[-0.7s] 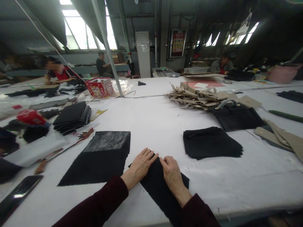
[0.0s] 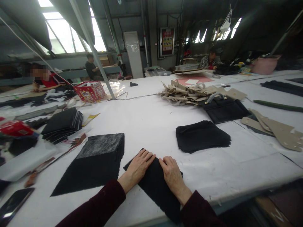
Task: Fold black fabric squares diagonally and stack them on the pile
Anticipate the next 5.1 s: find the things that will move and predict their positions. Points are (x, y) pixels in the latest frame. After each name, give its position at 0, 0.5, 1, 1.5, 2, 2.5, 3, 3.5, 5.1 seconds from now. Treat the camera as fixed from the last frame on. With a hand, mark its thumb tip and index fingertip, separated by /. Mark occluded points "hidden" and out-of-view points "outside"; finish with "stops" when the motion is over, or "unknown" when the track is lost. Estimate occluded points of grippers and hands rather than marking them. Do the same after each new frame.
black fabric piece: (155, 184) (156, 184) (156, 184) (157, 185) (158, 187) (159, 188) (155, 182) (154, 181) (194, 169)
left hand: (148, 164)/(157, 156) (150, 165)/(160, 159) (154, 167)/(164, 162) (157, 171)/(169, 166) (160, 173)/(174, 168) (163, 176)/(178, 171) (163, 178)/(181, 172) (143, 162)/(155, 156) (198, 157)/(198, 158)
right hand: (163, 164)/(158, 161) (167, 168)/(162, 164) (172, 171)/(167, 166) (176, 174)/(171, 169) (179, 177)/(174, 170) (181, 179)/(178, 173) (193, 186)/(187, 178) (185, 183)/(180, 173) (210, 169)/(205, 168)

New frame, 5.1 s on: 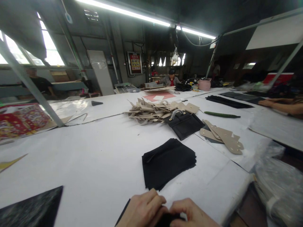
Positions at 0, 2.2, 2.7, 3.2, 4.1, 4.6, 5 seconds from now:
black fabric piece: (163, 219) (159, 165) stops
left hand: (162, 208)/(163, 206) outside outside unknown

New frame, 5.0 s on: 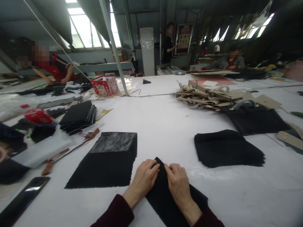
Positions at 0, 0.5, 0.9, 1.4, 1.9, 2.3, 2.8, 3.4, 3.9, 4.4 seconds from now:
black fabric piece: (165, 199) (163, 196) (162, 192) (162, 192) (166, 194) (163, 194) (162, 191) stops
left hand: (158, 170)/(162, 166) (155, 168)/(163, 160) (153, 167)/(162, 159) (155, 168)/(160, 162) (158, 171)/(162, 166) (158, 170)/(162, 164) (158, 169)/(164, 161) (158, 169)/(163, 161) (158, 168)/(163, 160) (156, 164)/(158, 155)

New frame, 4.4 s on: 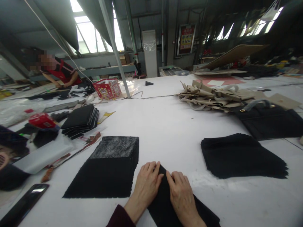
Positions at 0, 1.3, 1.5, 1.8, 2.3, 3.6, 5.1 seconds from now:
black fabric piece: (165, 206) (170, 206) (170, 205) (171, 208) (172, 210) stops
left hand: (159, 173)/(161, 163) (160, 179)/(171, 169) (162, 180)/(173, 171) (165, 183)/(176, 175) (168, 186)/(181, 179) (178, 197)/(194, 193) (181, 204)/(210, 206)
right hand: (173, 182)/(166, 172) (180, 183)/(173, 176) (182, 186)/(175, 178) (185, 189)/(178, 181) (191, 196)/(183, 187) (204, 210)/(196, 200) outside

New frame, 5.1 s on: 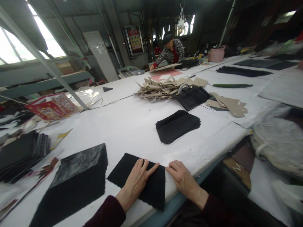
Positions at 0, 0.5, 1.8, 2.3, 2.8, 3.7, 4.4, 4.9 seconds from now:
black fabric piece: (143, 183) (143, 181) (176, 126) stops
black fabric piece: (72, 195) (72, 195) (72, 195) (72, 195) (64, 200) (70, 191) (39, 225) (148, 181)
left hand: (144, 172)/(160, 163) (139, 173)/(154, 162) (164, 125)/(163, 127) (154, 130)/(151, 126) (90, 174)/(90, 176) (30, 195)/(36, 194) (65, 192)/(71, 190) (135, 173)/(137, 165)
right hand: (171, 172)/(166, 171) (169, 175)/(161, 166) (183, 116)/(179, 114) (176, 119)/(176, 110) (150, 135)/(149, 130) (100, 171)/(93, 176) (109, 162)/(110, 168) (140, 159)/(143, 162)

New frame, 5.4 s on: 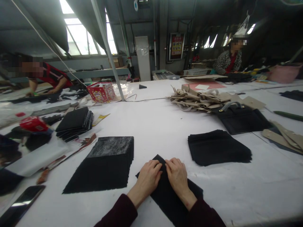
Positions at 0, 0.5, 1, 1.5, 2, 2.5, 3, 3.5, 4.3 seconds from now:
black fabric piece: (165, 195) (162, 187) (161, 184) (159, 179) (160, 181) (161, 182) (161, 182) (163, 187) (167, 190)
left hand: (160, 171)/(164, 166) (157, 167)/(161, 159) (155, 162)/(159, 157) (156, 153)/(154, 156) (155, 153)/(155, 157) (155, 153)/(155, 157) (155, 154)/(156, 157) (156, 164)/(163, 160) (158, 167)/(164, 159)
right hand: (168, 164)/(165, 162) (168, 167)/(162, 162) (167, 167)/(162, 162) (167, 168)/(162, 161) (167, 168)/(162, 162) (167, 168)/(162, 161) (167, 167)/(162, 162) (167, 167)/(162, 162) (174, 170)/(168, 165)

